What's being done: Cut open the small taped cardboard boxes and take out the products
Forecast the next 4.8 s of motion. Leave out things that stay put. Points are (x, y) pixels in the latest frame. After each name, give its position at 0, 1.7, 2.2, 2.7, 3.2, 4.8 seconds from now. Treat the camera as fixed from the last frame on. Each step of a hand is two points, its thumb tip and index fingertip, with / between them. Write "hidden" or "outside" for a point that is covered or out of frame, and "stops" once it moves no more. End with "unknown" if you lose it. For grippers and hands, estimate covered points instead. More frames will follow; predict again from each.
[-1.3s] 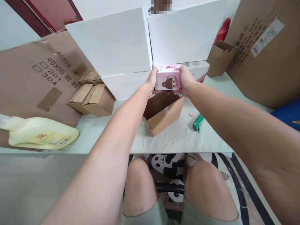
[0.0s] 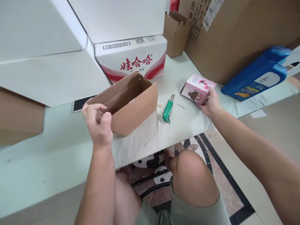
pink snack carton: (199, 90) (125, 56) (125, 56) (125, 56) (125, 56) hidden
small brown cardboard box: (124, 104) (140, 110) (173, 93) (189, 73) (198, 61) (177, 53)
left hand: (109, 113)/(105, 110) (103, 119)/(107, 116) (81, 120)/(85, 106) (87, 118)/(91, 109) (97, 115)/(100, 107) (105, 114)/(109, 110)
right hand: (208, 87)/(208, 91) (166, 121)/(158, 84) (181, 134)/(199, 77) unknown

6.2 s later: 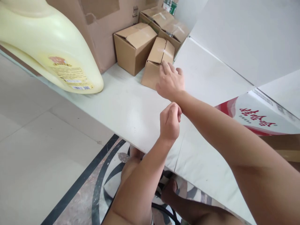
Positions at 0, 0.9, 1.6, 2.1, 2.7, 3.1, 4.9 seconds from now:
small brown cardboard box: (157, 63) (209, 148) (217, 152) (226, 159) (228, 161) (227, 161) (230, 162)
green utility knife: (243, 169) (243, 169) (252, 172) (272, 176) (288, 192) hidden outside
left hand: (176, 101)/(178, 118) (203, 120)/(208, 121) (212, 124)/(216, 126) (218, 130)/(222, 132) (219, 131)/(222, 134) (218, 131)/(221, 133) (224, 132)/(224, 137)
right hand: (160, 83)/(158, 66) (245, 191)/(243, 186) (255, 176)/(254, 171) (255, 188)/(272, 184) (261, 190)/(285, 196) unknown

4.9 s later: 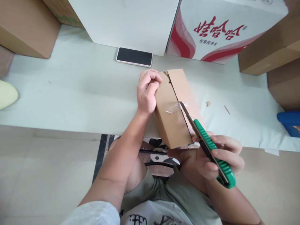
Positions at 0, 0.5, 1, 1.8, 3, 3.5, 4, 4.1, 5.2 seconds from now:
small brown cardboard box: (177, 108) (176, 108) (177, 108) (177, 109) (177, 110) (176, 105) (173, 96) (178, 99) (189, 109)
green utility knife: (210, 149) (210, 149) (207, 149) (199, 148) hidden (203, 104) (202, 110) (207, 111) hidden
yellow snack carton: hidden hidden hidden hidden hidden hidden hidden (178, 95) (184, 116)
left hand: (157, 78)/(159, 84) (156, 79)/(159, 86) (156, 81)/(159, 85) (156, 82)/(159, 85) (157, 79)/(158, 73) (150, 71)/(150, 78) (138, 80)/(138, 88) (146, 86)/(143, 92) (156, 126)/(155, 110)
right hand: (202, 163)/(205, 151) (206, 164)/(206, 155) (197, 157)/(203, 152) (190, 149)/(193, 150) unknown

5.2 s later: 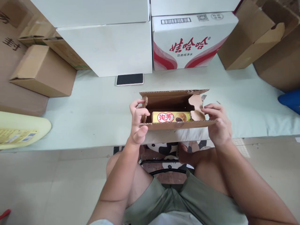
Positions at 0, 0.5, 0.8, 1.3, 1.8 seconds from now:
small brown cardboard box: (173, 111) (174, 113) (176, 112) (180, 112) (185, 111)
yellow snack carton: (172, 117) (173, 120) (176, 119) (175, 119) (166, 122)
left hand: (146, 128)/(148, 117) (140, 126)/(142, 117) (136, 124)/(142, 117) (142, 119)/(144, 115) (145, 113)/(149, 116)
right hand: (219, 118)/(200, 109) (214, 121)/(190, 116) (222, 121)/(204, 115) (222, 121)/(210, 111) (225, 134)/(229, 138)

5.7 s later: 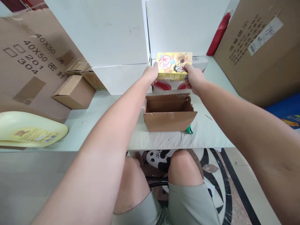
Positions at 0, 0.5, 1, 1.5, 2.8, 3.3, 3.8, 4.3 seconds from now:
small brown cardboard box: (169, 112) (169, 112) (167, 110) (168, 108) (167, 105) (165, 106) (185, 111) (230, 101)
yellow snack carton: (174, 66) (222, 104) (209, 101) (204, 94) (207, 84) (199, 83) stops
left hand: (160, 61)/(161, 70) (138, 99)/(129, 92) (146, 110)/(146, 104) (146, 111)/(147, 105) (146, 111)/(147, 103) (144, 111)/(144, 104) (133, 108)/(137, 103) (135, 108)/(141, 106)
right hand: (184, 65)/(184, 72) (225, 110)/(224, 111) (209, 111)/(214, 112) (206, 96)/(213, 97) (205, 94)/(209, 96) (180, 117)/(181, 89) (197, 133)/(219, 94) (227, 116)/(274, 106)

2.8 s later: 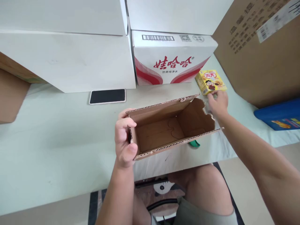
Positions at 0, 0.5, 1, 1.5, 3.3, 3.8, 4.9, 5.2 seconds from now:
small brown cardboard box: (171, 127) (165, 126) (208, 143) (248, 111) (219, 57) (219, 57) hidden hidden
yellow snack carton: (211, 82) (219, 86) (219, 86) (219, 86) hidden hidden hidden hidden
left hand: (135, 150)/(135, 126) (130, 147)/(129, 128) (103, 150)/(112, 129) (107, 150)/(122, 134) (132, 133)/(140, 135) (96, 132)/(108, 131) outside outside
right hand: (207, 94)/(209, 97) (193, 146)/(190, 95) (230, 185)/(291, 125) (242, 130)/(298, 119) (200, 91)/(205, 79) (133, 119)/(129, 100) outside outside

